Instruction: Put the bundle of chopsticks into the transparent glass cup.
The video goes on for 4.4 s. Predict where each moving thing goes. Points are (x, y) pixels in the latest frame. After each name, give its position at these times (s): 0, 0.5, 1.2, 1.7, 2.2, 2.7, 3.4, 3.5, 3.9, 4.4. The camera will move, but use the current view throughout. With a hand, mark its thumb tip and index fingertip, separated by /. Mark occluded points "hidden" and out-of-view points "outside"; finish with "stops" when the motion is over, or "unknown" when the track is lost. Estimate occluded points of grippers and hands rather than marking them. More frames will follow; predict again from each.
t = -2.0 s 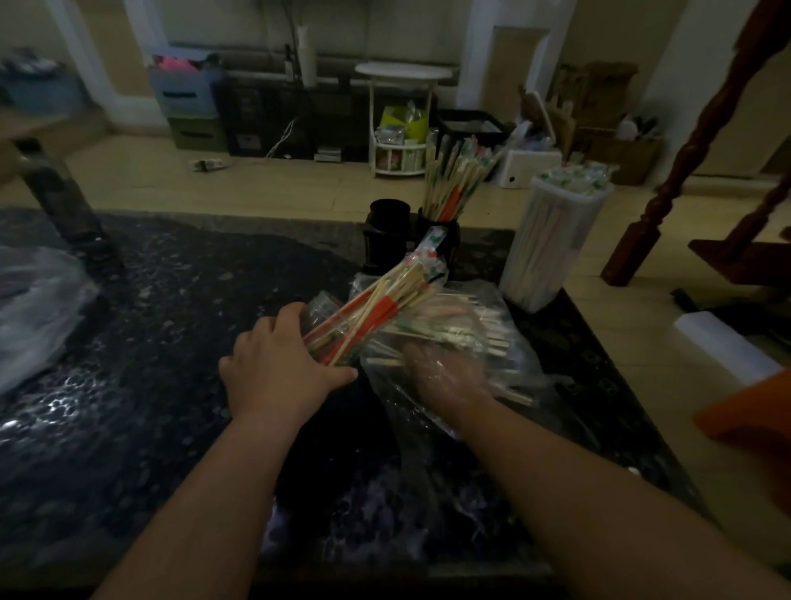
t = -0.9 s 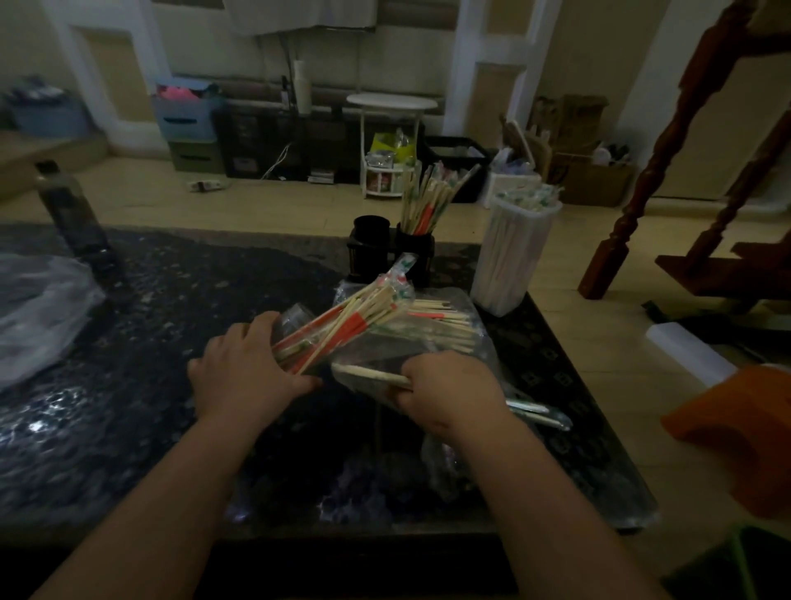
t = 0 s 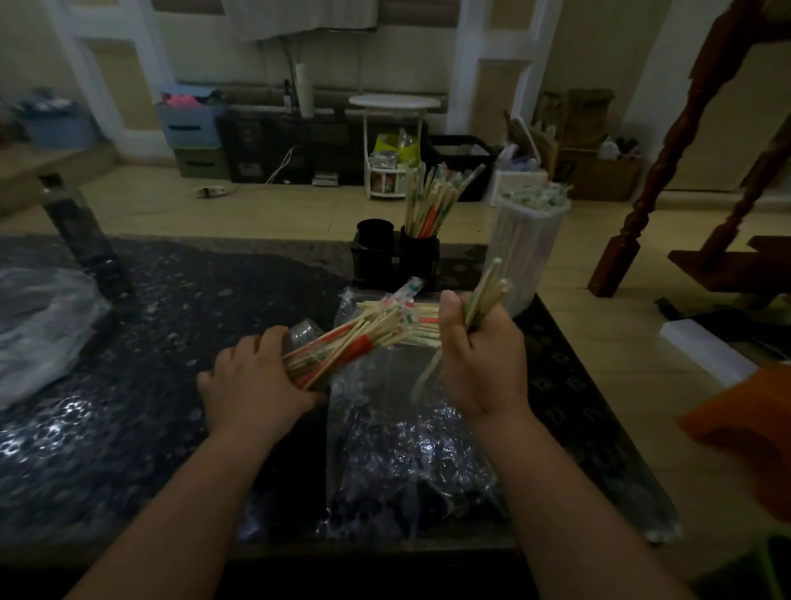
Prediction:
bundle of wrapped chopsticks: (470, 319) (448, 325) (409, 335) (380, 344) (371, 344) (368, 343) (358, 335) stops
clear plastic chopstick bag: (414, 414) (414, 414) (414, 414) (414, 414) (414, 414) (414, 414) (414, 414) (414, 414) (416, 403) (420, 395)
left hand: (326, 389)/(283, 325) (321, 390)/(286, 319) (330, 387)/(301, 312) (331, 385)/(301, 313) (330, 384)/(298, 312) (330, 384)/(300, 312) (328, 383)/(286, 314) stops
right hand: (446, 288)/(451, 335) (465, 291)/(446, 319) (427, 313)/(411, 327) (443, 315)/(433, 319) (432, 317)/(431, 306) (424, 324)/(418, 306) (410, 464)/(415, 437) (405, 483)/(409, 427) (401, 447)/(397, 409) (393, 411)/(399, 398)

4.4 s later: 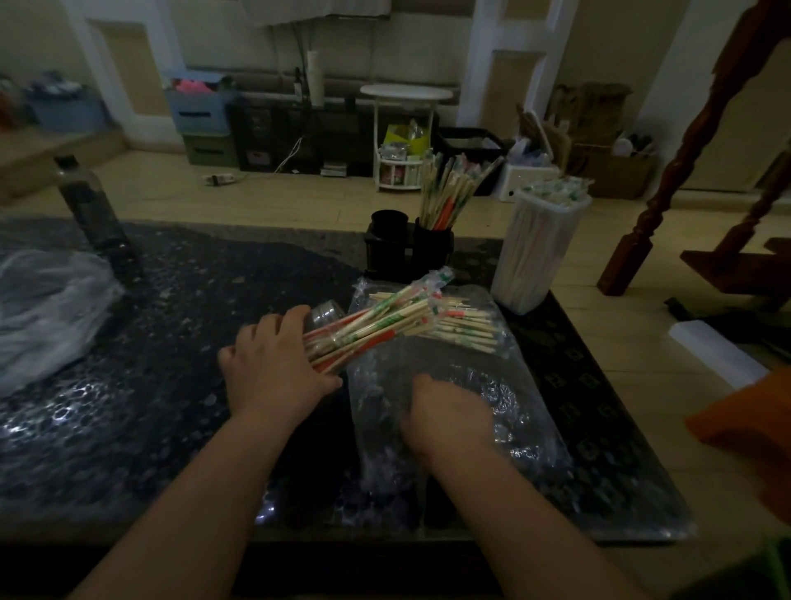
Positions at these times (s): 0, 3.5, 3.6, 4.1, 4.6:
bundle of wrapped chopsticks: hidden (454, 377) (463, 390) (478, 424) (488, 382)
left hand: (343, 373)/(303, 303) (354, 359)/(306, 297) (355, 361)/(308, 297) (351, 375)/(306, 303) (350, 381)/(304, 309)
right hand: (410, 402)/(415, 389) (428, 376)/(434, 360) (433, 385)/(433, 362) (435, 406)/(427, 383) (428, 373)/(445, 378)

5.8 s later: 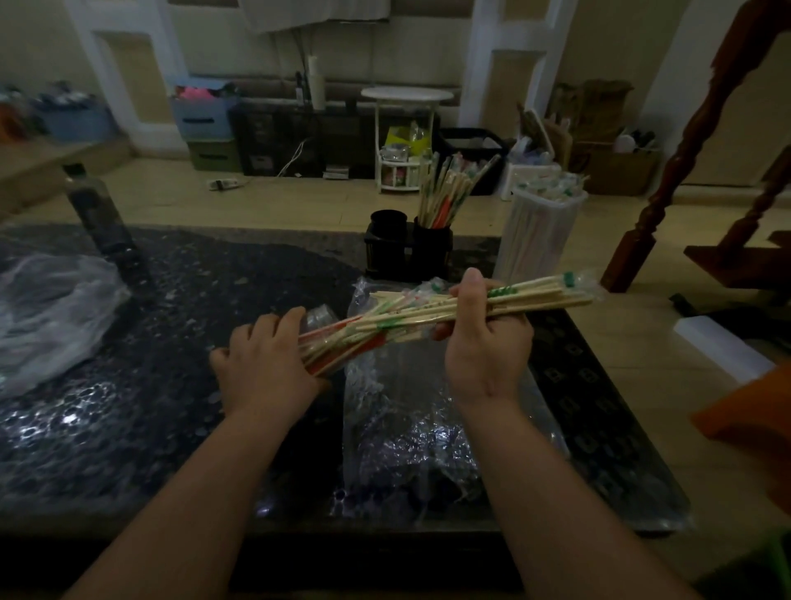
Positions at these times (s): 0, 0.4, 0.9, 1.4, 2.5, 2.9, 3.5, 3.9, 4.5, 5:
transparent glass cup: (313, 338) (321, 336) (323, 337) (326, 334) (314, 328) (307, 324) (304, 323) (303, 317) (318, 312) (314, 312)
bundle of wrapped chopsticks: (460, 307) (442, 313) (422, 321) (401, 327) (373, 311) (366, 305) (361, 303) (357, 293) hidden hidden
clear plastic chopstick bag: (433, 396) (433, 396) (433, 396) (433, 396) (433, 396) (433, 396) (442, 376) (447, 368) (446, 358) (444, 342)
left hand: (332, 372)/(296, 299) (337, 369)/(307, 295) (334, 371)/(311, 293) (341, 368)/(316, 293) (339, 366)/(296, 295) (338, 364)/(289, 294) (337, 362)/(286, 292) (337, 355)/(285, 291) (349, 348)/(299, 287) (346, 347)/(296, 289)
right hand: (471, 273)/(450, 297) (441, 284)/(440, 296) (440, 299)/(425, 309) (450, 298)/(449, 295) (440, 336)/(431, 334) (433, 470)/(440, 444) (412, 384)/(426, 411) (404, 367)/(404, 355) (404, 347)/(424, 318) (412, 341)/(423, 321)

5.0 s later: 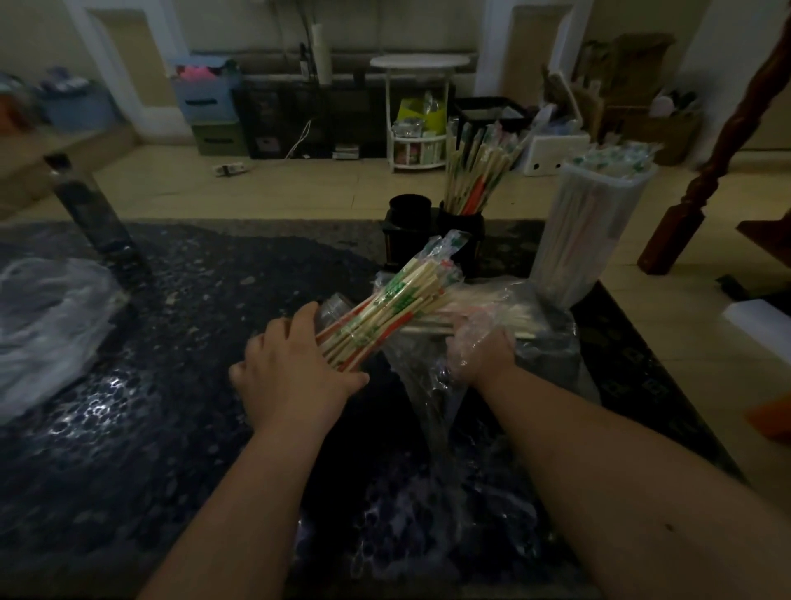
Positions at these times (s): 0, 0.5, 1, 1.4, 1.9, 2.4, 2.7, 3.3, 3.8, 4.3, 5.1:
transparent glass cup: (330, 328) (333, 326) (330, 330) (326, 342) (335, 367) (316, 365) (318, 369) (319, 368) (325, 374) (336, 379) (348, 380)
bundle of wrapped chopsticks: (467, 329) (467, 345) (475, 385) (498, 439) (520, 464) (518, 442) (492, 405) (509, 375) (546, 356) (484, 354) (455, 360)
clear plastic chopstick bag: (482, 353) (481, 353) (486, 382) (498, 401) (504, 420) (509, 436) (489, 456) stops
left hand: (370, 370)/(307, 299) (371, 367)/(310, 296) (371, 374)/(309, 297) (368, 391)/(307, 306) (380, 420)/(312, 328) (362, 412)/(295, 329) (360, 421)/(301, 334) (349, 420)/(302, 333) (349, 420)/(309, 334) (351, 426)/(330, 332) (364, 425)/(344, 330)
right hand: (442, 349)/(453, 323) (437, 351)/(450, 339) (449, 382)/(455, 365) (460, 422)/(457, 392) (461, 458)/(466, 442) (445, 446)/(475, 448) (425, 404)/(447, 407) (473, 339)/(479, 338) (506, 303)/(489, 309) (453, 330)/(480, 345) (498, 326)/(481, 341)

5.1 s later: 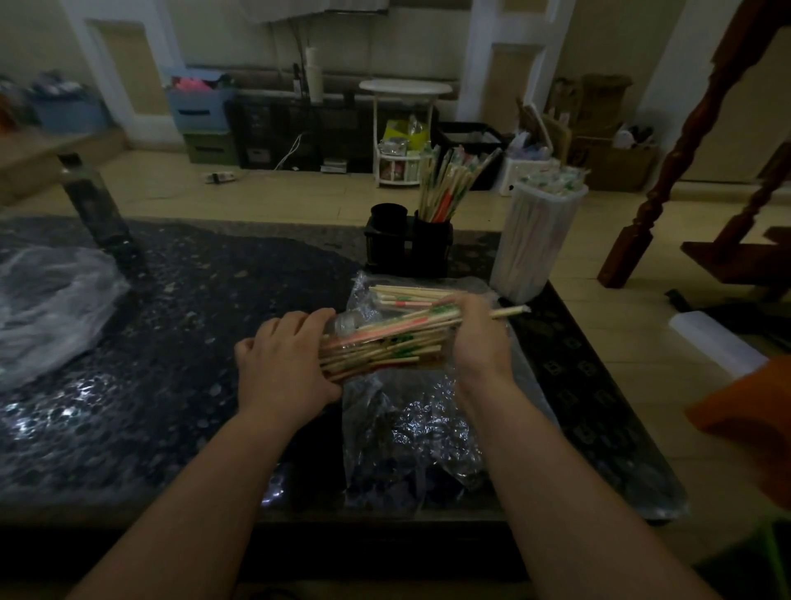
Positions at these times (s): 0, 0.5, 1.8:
bundle of wrapped chopsticks: (414, 324) (396, 329) (372, 310)
left hand: (342, 379)/(328, 302) (344, 378)/(329, 302) (344, 373)/(308, 303)
right hand: (448, 299)/(434, 309) (442, 306)/(450, 288) (401, 455)/(405, 370)

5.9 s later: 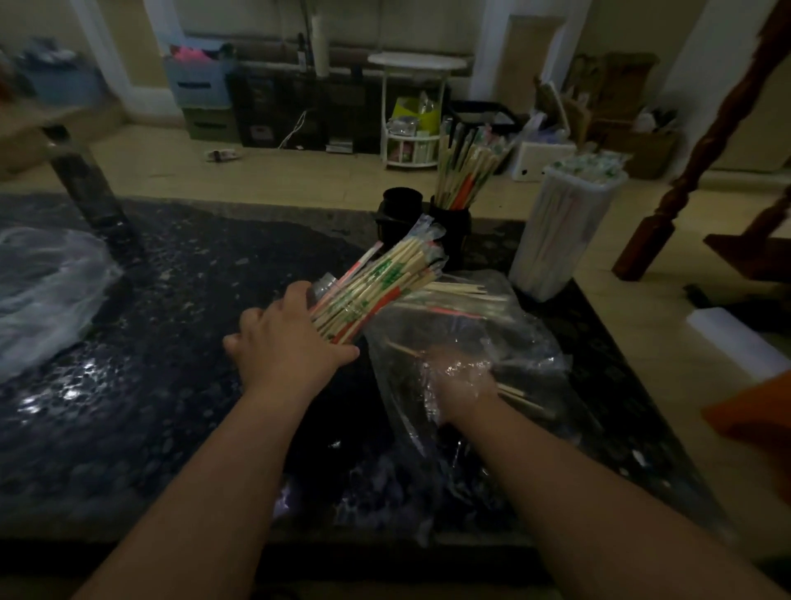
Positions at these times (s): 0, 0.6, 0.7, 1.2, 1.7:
transparent glass cup: (320, 308) (330, 338) (327, 343) (313, 340) (314, 347)
bundle of wrapped chopsticks: (466, 377) (500, 428) (501, 429) (484, 377) (459, 345)
clear plastic chopstick bag: (463, 359) (480, 395) (485, 400) (486, 421) (469, 419)
left hand: (360, 344)/(306, 287) (373, 384)/(319, 308) (371, 389)/(316, 311) (351, 379)/(299, 301) (341, 392)/(305, 316)
right hand: (432, 380)/(434, 354) (436, 420)/(457, 419) (435, 420)/(455, 417) (426, 389)/(459, 396) (430, 331)/(452, 324)

